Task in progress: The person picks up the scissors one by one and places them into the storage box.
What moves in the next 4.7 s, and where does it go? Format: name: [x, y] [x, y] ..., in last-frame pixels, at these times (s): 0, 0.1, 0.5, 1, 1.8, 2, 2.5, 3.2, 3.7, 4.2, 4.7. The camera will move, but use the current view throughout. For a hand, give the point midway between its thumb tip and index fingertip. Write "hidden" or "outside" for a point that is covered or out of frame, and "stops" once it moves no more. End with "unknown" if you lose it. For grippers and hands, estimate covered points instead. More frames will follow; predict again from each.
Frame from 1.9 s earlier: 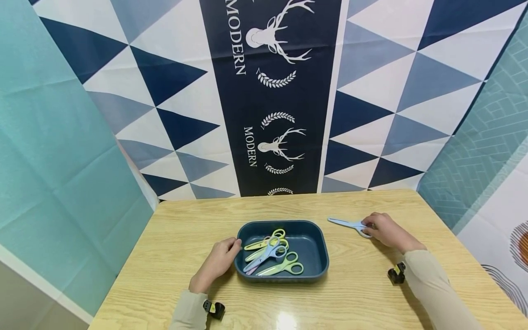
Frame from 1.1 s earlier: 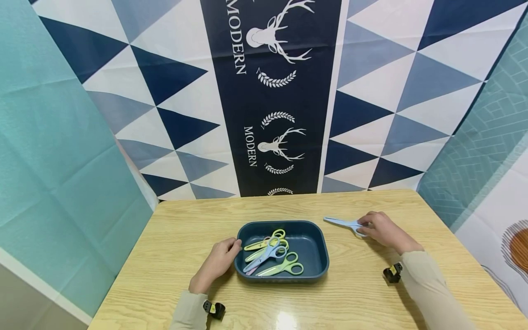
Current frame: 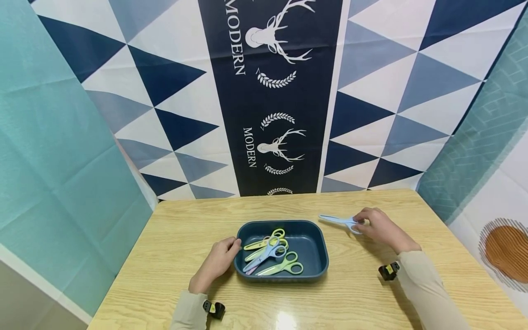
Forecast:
light blue scissors: [345, 222] [344, 221] [341, 219] [335, 217] [327, 210] [325, 210] [323, 209] [318, 211] [316, 214] [313, 217] [310, 220]
right hand: [361, 223] [361, 223] [358, 221] [352, 220] [345, 213] [343, 213] [340, 212] [337, 212] [334, 214] [332, 216] [329, 216]

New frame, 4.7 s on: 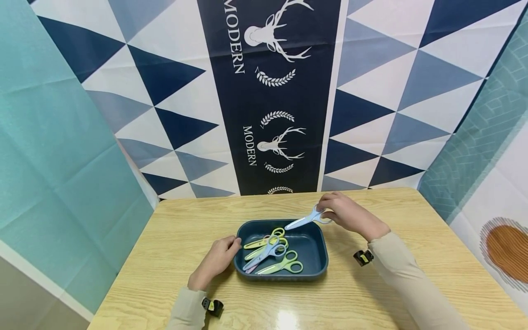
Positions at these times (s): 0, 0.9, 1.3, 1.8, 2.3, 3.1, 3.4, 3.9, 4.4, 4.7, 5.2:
light blue scissors: [309, 218] [302, 223] [299, 226] [295, 231] [292, 238] [293, 245] [294, 248] [290, 252] [288, 254] [288, 253] hidden
right hand: [329, 215] [320, 218] [316, 219] [311, 224] [308, 229] [310, 235] [310, 237] [305, 242] [301, 244] [301, 245] unknown

